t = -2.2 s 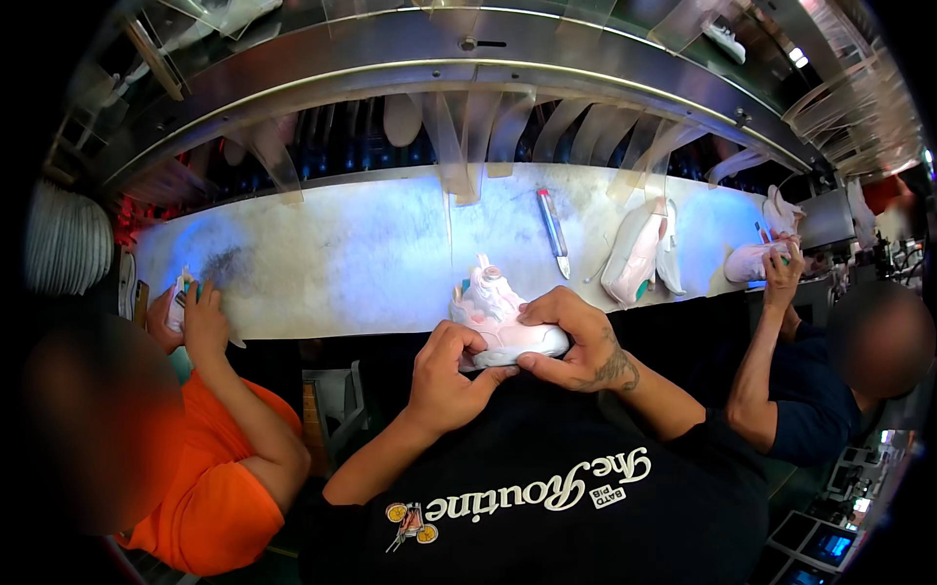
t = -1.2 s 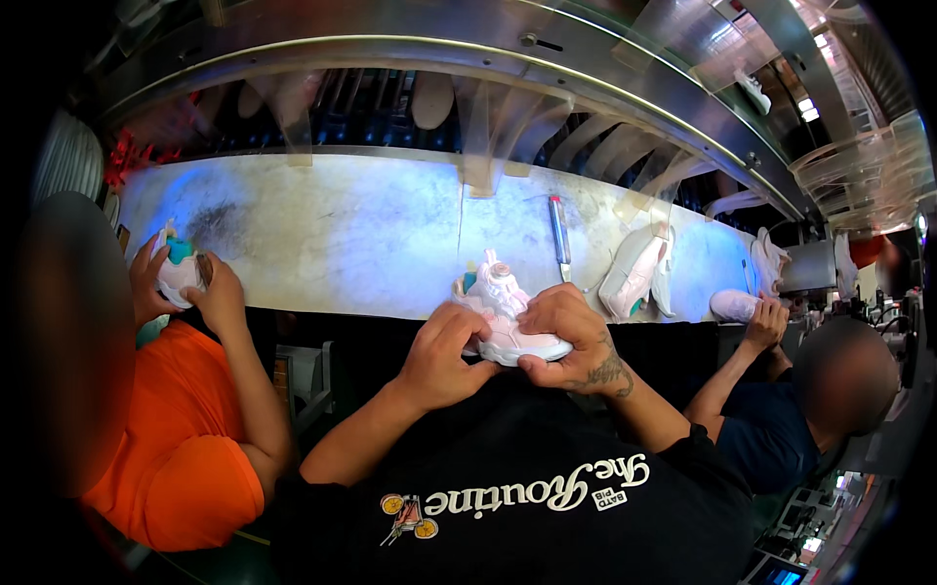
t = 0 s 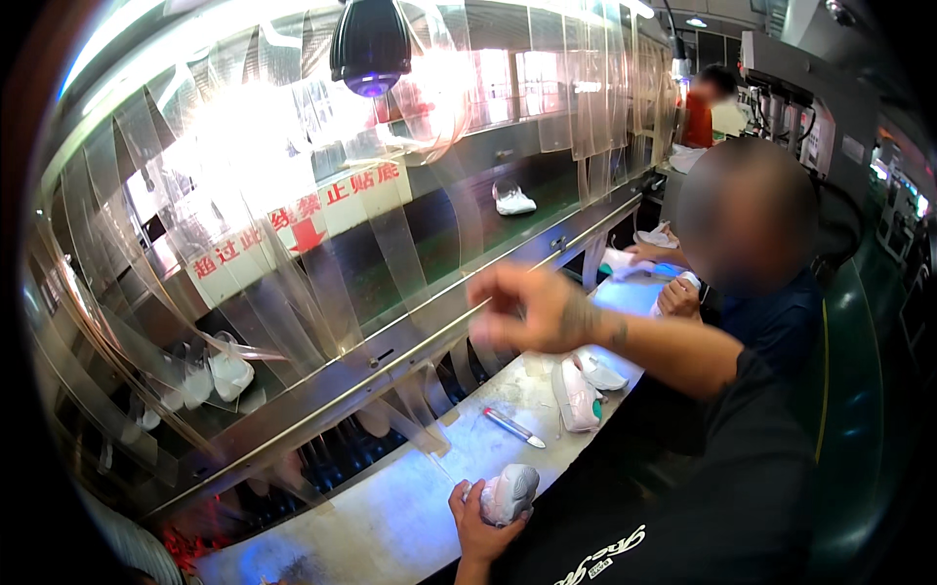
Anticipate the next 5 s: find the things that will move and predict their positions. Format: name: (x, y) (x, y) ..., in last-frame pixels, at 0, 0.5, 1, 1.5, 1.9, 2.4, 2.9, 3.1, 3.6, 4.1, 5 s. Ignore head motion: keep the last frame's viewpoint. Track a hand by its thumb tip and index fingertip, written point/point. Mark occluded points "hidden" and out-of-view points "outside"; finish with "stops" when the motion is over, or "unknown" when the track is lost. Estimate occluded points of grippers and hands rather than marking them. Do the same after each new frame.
pink and white sneaker on a teal last: (507, 494) (502, 493) (506, 497) (490, 513) (495, 519) (489, 531) (475, 532) (473, 531) (459, 533) (446, 532) (486, 512)
black hanging UV lamp: (370, 47) (421, 32) hidden hidden hidden hidden hidden hidden hidden hidden hidden
left hand: (525, 517)/(482, 485) (522, 511)/(477, 481) (525, 519)/(482, 481) (511, 536)/(478, 505) (525, 550)/(485, 526) (518, 567)/(480, 545) (514, 565)/(473, 545) (509, 561)/(470, 546) (476, 559)/(443, 547) (462, 557)/(420, 538) (439, 529)/(439, 521)
right hand: (477, 334)/(480, 306) outside (496, 461)/(464, 413) (515, 539)/(499, 499) (521, 557)/(523, 536) (523, 559)/(509, 535) (502, 563)/(495, 546) (501, 561)/(493, 543) (489, 565)/(485, 540) (472, 552)/(466, 537) (484, 494)/(468, 484)

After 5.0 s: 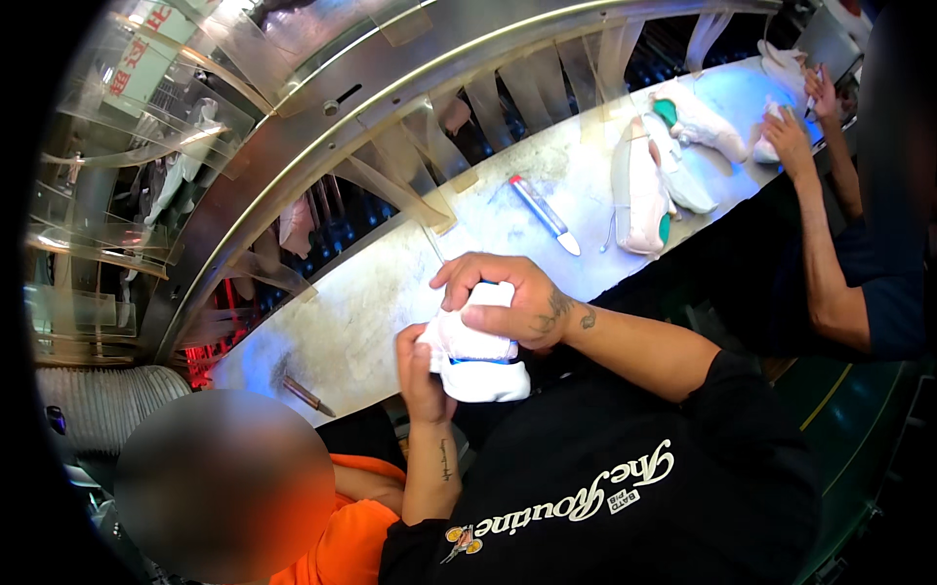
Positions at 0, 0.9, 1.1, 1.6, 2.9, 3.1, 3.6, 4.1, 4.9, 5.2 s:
pink and white sneaker on a teal last: (474, 339) (463, 323) (461, 328) (458, 340) (450, 339) (438, 313) (460, 319) (481, 348) (497, 359) (498, 356)
left hand: (417, 345)/(424, 327) (490, 401)/(478, 358) (474, 404)/(463, 362) (479, 410)/(463, 368) (480, 391)/(434, 362) (473, 372)/(428, 336) (503, 372)/(454, 341) (521, 388)/(468, 376) (533, 413)/(471, 360) (539, 401)/(475, 349)
right hand: (466, 329)/(450, 304) (411, 282)/(421, 281) (409, 297)/(421, 289) (395, 314)/(406, 301) (400, 309)/(401, 283) (457, 340)/(427, 271) (491, 366)/(482, 334) (507, 383)/(512, 359) (523, 409)/(466, 306) (522, 391)/(463, 294)

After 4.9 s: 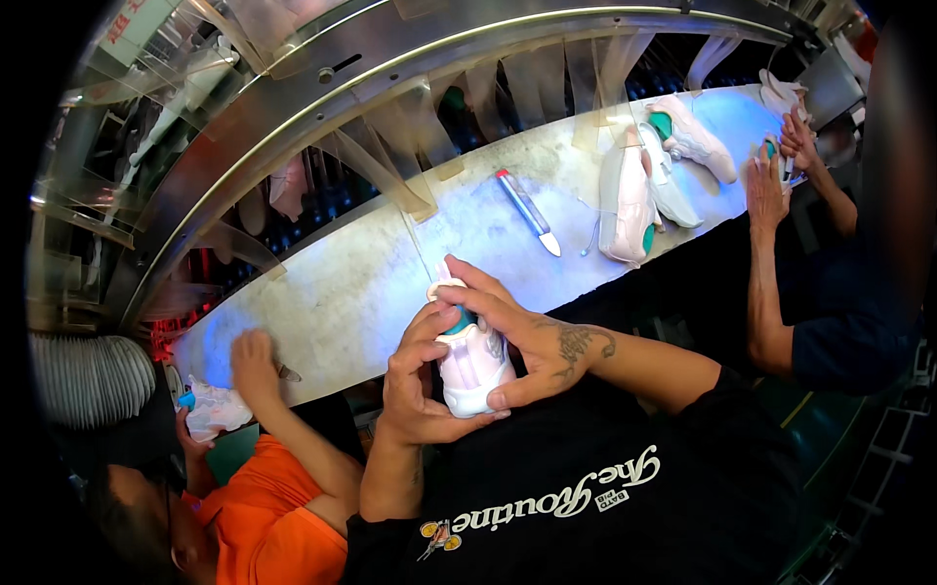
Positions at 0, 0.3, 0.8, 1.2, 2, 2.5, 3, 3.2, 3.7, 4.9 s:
pink and white sneaker on a teal last: (471, 351) (472, 348) (429, 356) (406, 365) (398, 362) (402, 361) (402, 368) (401, 368) (408, 364) (434, 281)
left hand: (503, 412)/(445, 348) (511, 400)/(450, 337) (457, 410)/(391, 349) (430, 420)/(382, 357) (424, 411)/(372, 356) (420, 414)/(369, 362) (418, 417)/(373, 363) (421, 417)/(375, 363) (427, 411)/(384, 354) (443, 321)/(405, 251)
right hand: (494, 406)/(444, 291) (495, 387)/(442, 280) (470, 390)/(438, 314) (443, 407)/(425, 387) (438, 388)/(428, 369) (443, 384)/(423, 325) (433, 389)/(419, 320) (427, 386)/(416, 319) (421, 400)/(421, 318) (497, 207)/(510, 191)

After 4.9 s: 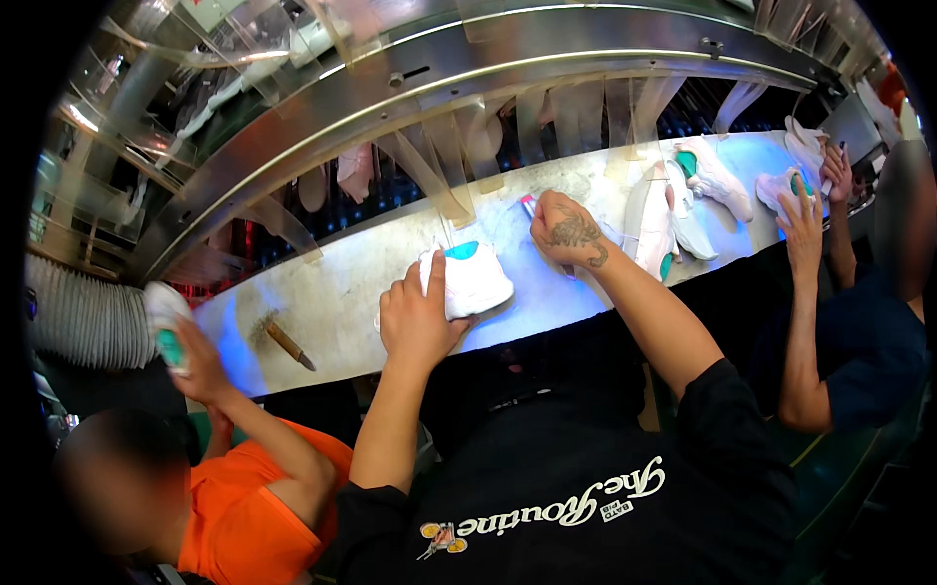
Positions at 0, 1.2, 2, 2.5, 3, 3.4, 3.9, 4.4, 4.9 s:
pink and white sneaker on a teal last: (463, 282) (462, 309) (463, 312) (463, 315) (465, 313) (464, 317) (463, 326) (473, 336) (502, 297)
metal scraper tool with red end: (545, 227) (527, 277) (495, 298) (511, 257) (536, 257) (532, 292) (553, 222) (559, 199) (559, 199)
left hand: (465, 322)/(439, 250) (474, 339)/(457, 277) (478, 336)/(461, 281) (497, 332)/(468, 283) (506, 332)/(463, 280) (497, 329)/(465, 284) (492, 346)/(425, 299) (502, 363)/(449, 297) (528, 330)/(496, 267)
right hand: (528, 222)/(542, 209) (520, 237)/(529, 266) (477, 329)/(477, 263) (472, 236)/(494, 262) (519, 211)/(528, 237) (513, 253)/(523, 280) (522, 281)/(517, 220) (494, 388)/(441, 294) (513, 342)/(514, 255)

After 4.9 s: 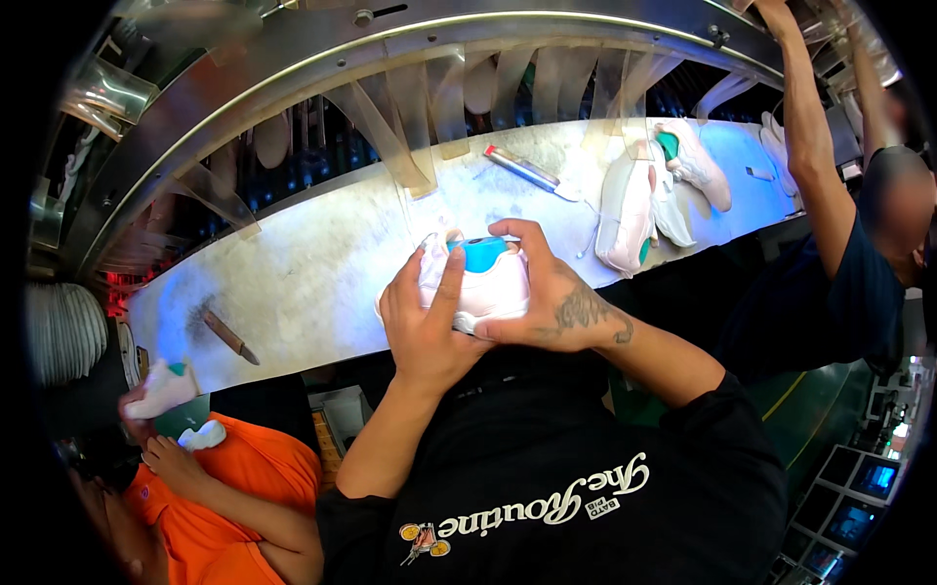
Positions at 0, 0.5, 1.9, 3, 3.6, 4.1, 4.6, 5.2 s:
pink and white sneaker on a teal last: (471, 285) (483, 293) (459, 319) (337, 263) (384, 322) (379, 322) (307, 271) (352, 268)
metal scraper tool with red end: (531, 173) (531, 173) (531, 173) (531, 173) (531, 173) (531, 173) (531, 173) (525, 212)
left hand: (496, 320)/(467, 252) (471, 331)/(439, 278) (452, 366)/(414, 255) (287, 330)/(273, 275) (406, 368)/(336, 298) (388, 356)/(341, 305) (269, 335)/(242, 317) (312, 290)/(303, 283)
right hand: (486, 337)/(486, 238) (503, 330)/(514, 246) (464, 365)/(438, 243) (474, 295)/(483, 246) (422, 348)/(402, 262) (413, 352)/(401, 272) (502, 221)/(526, 172) (518, 256)/(514, 235)

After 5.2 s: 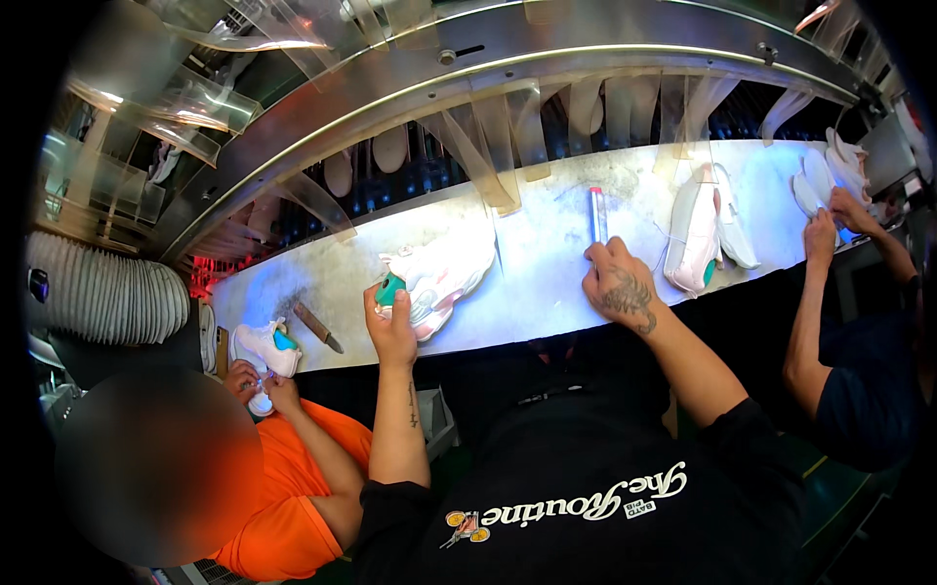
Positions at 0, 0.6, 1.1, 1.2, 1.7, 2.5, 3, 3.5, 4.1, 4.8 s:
pink and white sneaker on a teal last: (439, 273) (546, 243) hidden hidden hidden hidden hidden hidden hidden hidden
pink shoe upper on a teal last: hidden hidden hidden hidden hidden (574, 131) (418, 269) (433, 276) (450, 301) (459, 319)
white shoe sole: hidden outside outside outside outside outside outside (466, 61) (467, 199) (526, 296)
left hand: (400, 290)/(392, 284) (475, 302)/(457, 283) (476, 294)/(457, 289) (474, 295)/(455, 290) (497, 270)/(486, 257) (603, 142)/(571, 103) (439, 329)/(407, 288) (447, 319)/(413, 303) (481, 348)/(445, 334) (473, 275)/(470, 262)

